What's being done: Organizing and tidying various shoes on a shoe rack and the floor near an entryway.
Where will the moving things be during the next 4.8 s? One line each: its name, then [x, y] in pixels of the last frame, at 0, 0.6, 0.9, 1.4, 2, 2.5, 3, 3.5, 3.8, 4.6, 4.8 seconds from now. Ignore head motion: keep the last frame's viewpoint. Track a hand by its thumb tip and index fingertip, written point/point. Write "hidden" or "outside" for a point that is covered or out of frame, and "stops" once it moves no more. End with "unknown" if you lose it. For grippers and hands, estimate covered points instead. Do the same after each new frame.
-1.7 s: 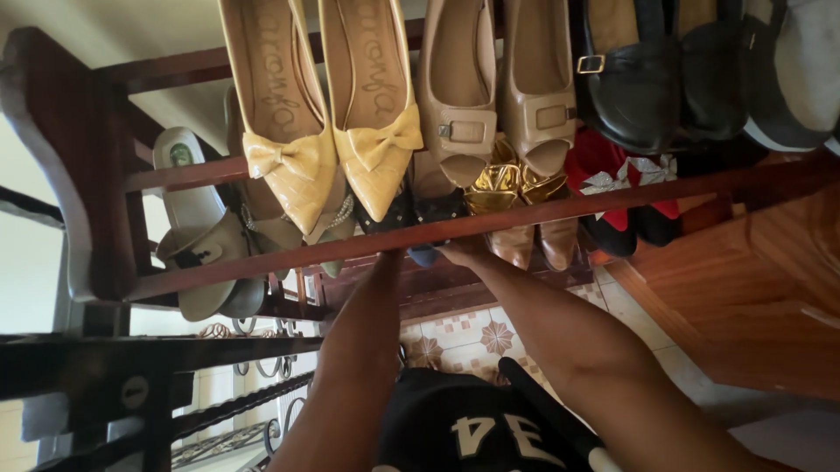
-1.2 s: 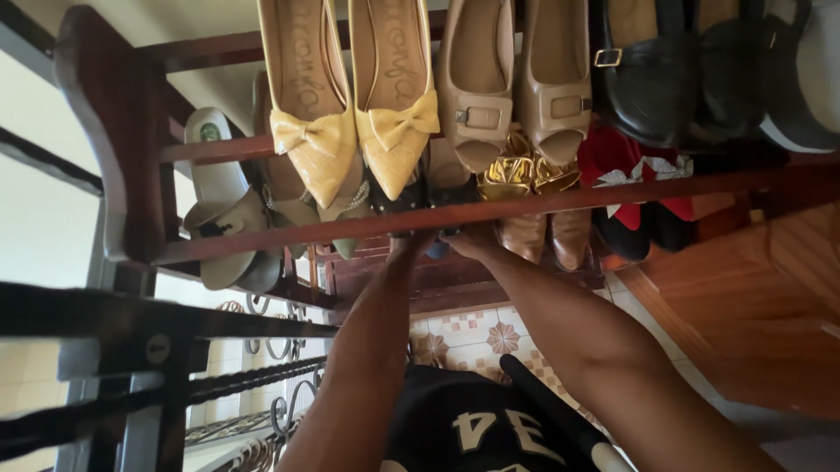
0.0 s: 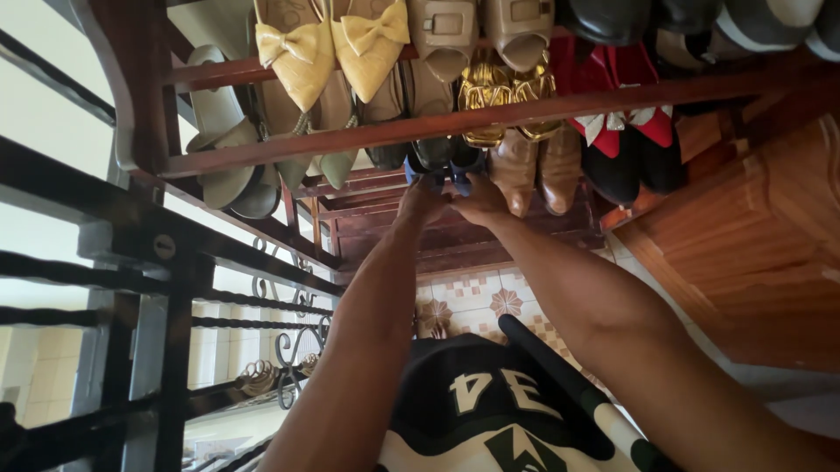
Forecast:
left hand: [451, 196]/[438, 172] [492, 192]/[473, 170] [538, 208]/[521, 182] [652, 286]/[645, 255] [773, 460]/[786, 425] outside outside outside outside outside outside
right hand: [449, 202]/[464, 177] [488, 199]/[515, 173] [546, 223]/[547, 216] [668, 310]/[699, 304] outside outside outside outside outside outside outside

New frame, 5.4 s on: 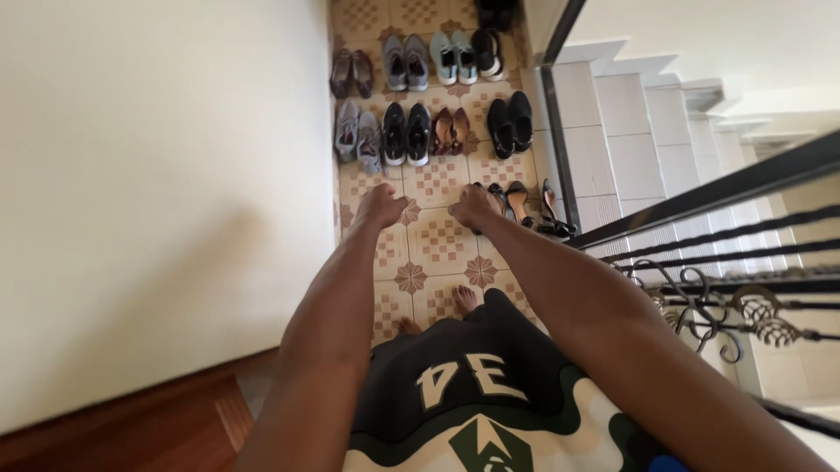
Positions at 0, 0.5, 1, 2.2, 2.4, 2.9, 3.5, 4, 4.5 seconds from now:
left hand: [409, 199]/[391, 190] [414, 201]/[400, 188] [443, 199]/[428, 189] [488, 174]/[473, 167] [486, 170]/[472, 170] [473, 203]/[465, 203] [464, 194]/[459, 194] [455, 209]/[451, 209] [451, 200]/[448, 191]
right hand: [449, 210]/[461, 196] [452, 212]/[474, 196] [481, 213]/[495, 197] [522, 192]/[533, 187] [525, 193]/[533, 199] [500, 230]/[502, 235] [488, 202]/[486, 207] [481, 219]/[488, 232] [481, 222]/[484, 228]

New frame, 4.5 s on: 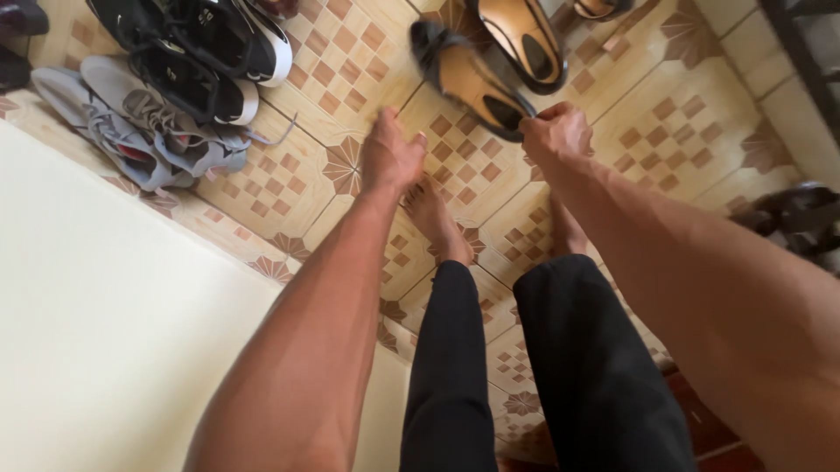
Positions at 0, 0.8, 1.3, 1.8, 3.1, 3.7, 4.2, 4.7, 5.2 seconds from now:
black peep-toe shoe with tan insole: [470, 81] [678, 188] hidden hidden hidden hidden hidden outside outside
left hand: [425, 135]/[397, 112] [579, 227]/[409, 121] unknown

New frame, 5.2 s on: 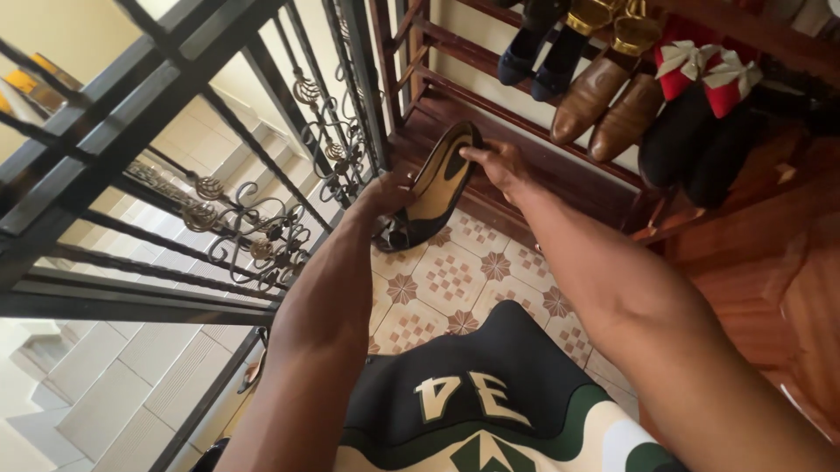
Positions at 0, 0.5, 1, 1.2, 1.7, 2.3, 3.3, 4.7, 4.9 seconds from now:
black peep-toe shoe with tan insole: [436, 186] [439, 140] [430, 116] [432, 109] [460, 85] [450, 41] [478, 19] [482, 21] [483, 13]
left hand: [415, 198]/[416, 189] [420, 171]/[421, 163] [403, 141]/[411, 137] [410, 127]/[415, 124] [436, 109]/[437, 106] [435, 59]/[441, 52] [463, 27]/[474, 19] [468, 17]/[477, 13] [469, 8]/[476, 8]
right hand: [464, 153]/[470, 144] [449, 154]/[457, 157] [432, 128]/[446, 129] [440, 129]/[465, 120] [468, 106]/[477, 102] [461, 61]/[463, 61] [489, 20]/[493, 24] [500, 26]/[512, 18] [498, 18]/[508, 24]

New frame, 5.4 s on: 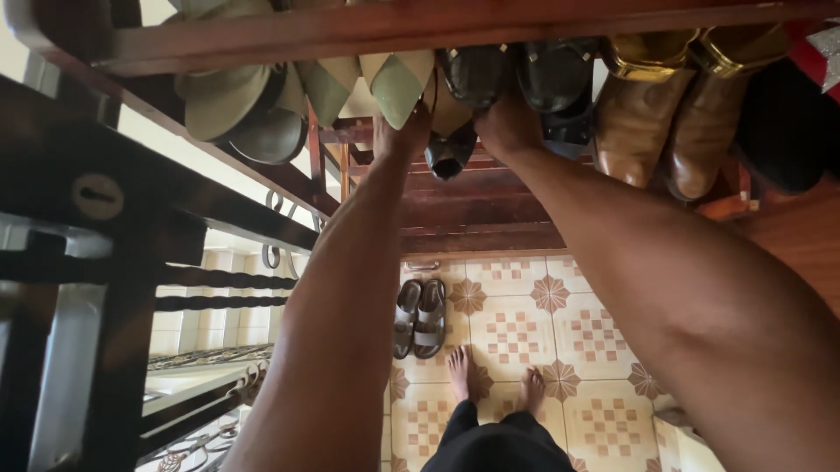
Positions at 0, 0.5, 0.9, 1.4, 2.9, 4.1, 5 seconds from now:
black peep-toe shoe with tan insole: [449, 121] [454, 112] [457, 108] [458, 98] [427, 102] stops
left hand: [424, 104]/[417, 91] [467, 106]/[438, 57] [475, 120]/[442, 51] [471, 153]/[426, 93] [418, 379]/[341, 334] outside outside
right hand: [474, 104]/[496, 67] [468, 105]/[472, 83] [468, 117]/[478, 84] [480, 140]/[500, 94] [580, 337]/[598, 256] outside outside

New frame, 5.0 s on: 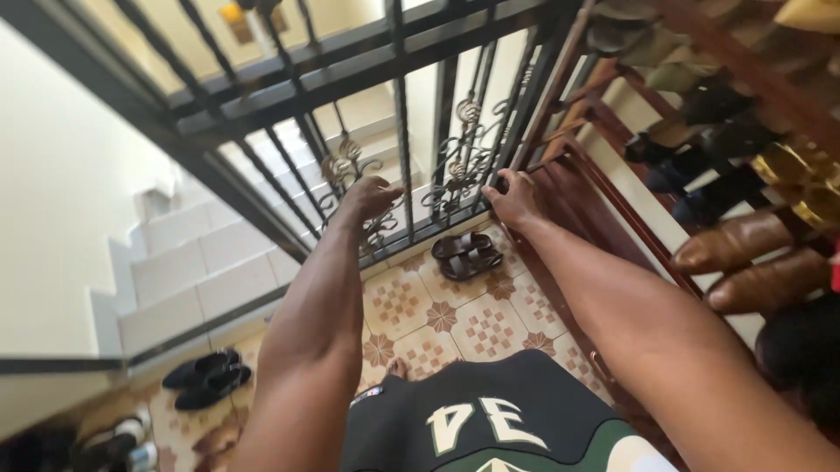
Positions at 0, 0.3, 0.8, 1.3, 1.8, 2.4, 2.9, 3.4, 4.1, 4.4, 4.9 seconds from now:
left hand: [403, 190]/[391, 192] [381, 222]/[369, 230] [356, 263]/[337, 265] [360, 274]/[344, 281] [316, 289]/[302, 294] [271, 299]/[255, 303] [263, 306]/[250, 309] [241, 322]/[230, 332] [243, 349]/[239, 364] [263, 337]/[256, 350] [258, 362]/[253, 373]
right hand: [484, 188]/[500, 172] [464, 205]/[476, 185] [443, 230]/[452, 209] [431, 238]/[441, 217] [389, 248]/[398, 227] [342, 261]/[354, 245] [317, 274]/[331, 254] [282, 272]/[291, 254] [271, 295]/[276, 278] [286, 283]/[294, 267] [281, 310]/[290, 295]

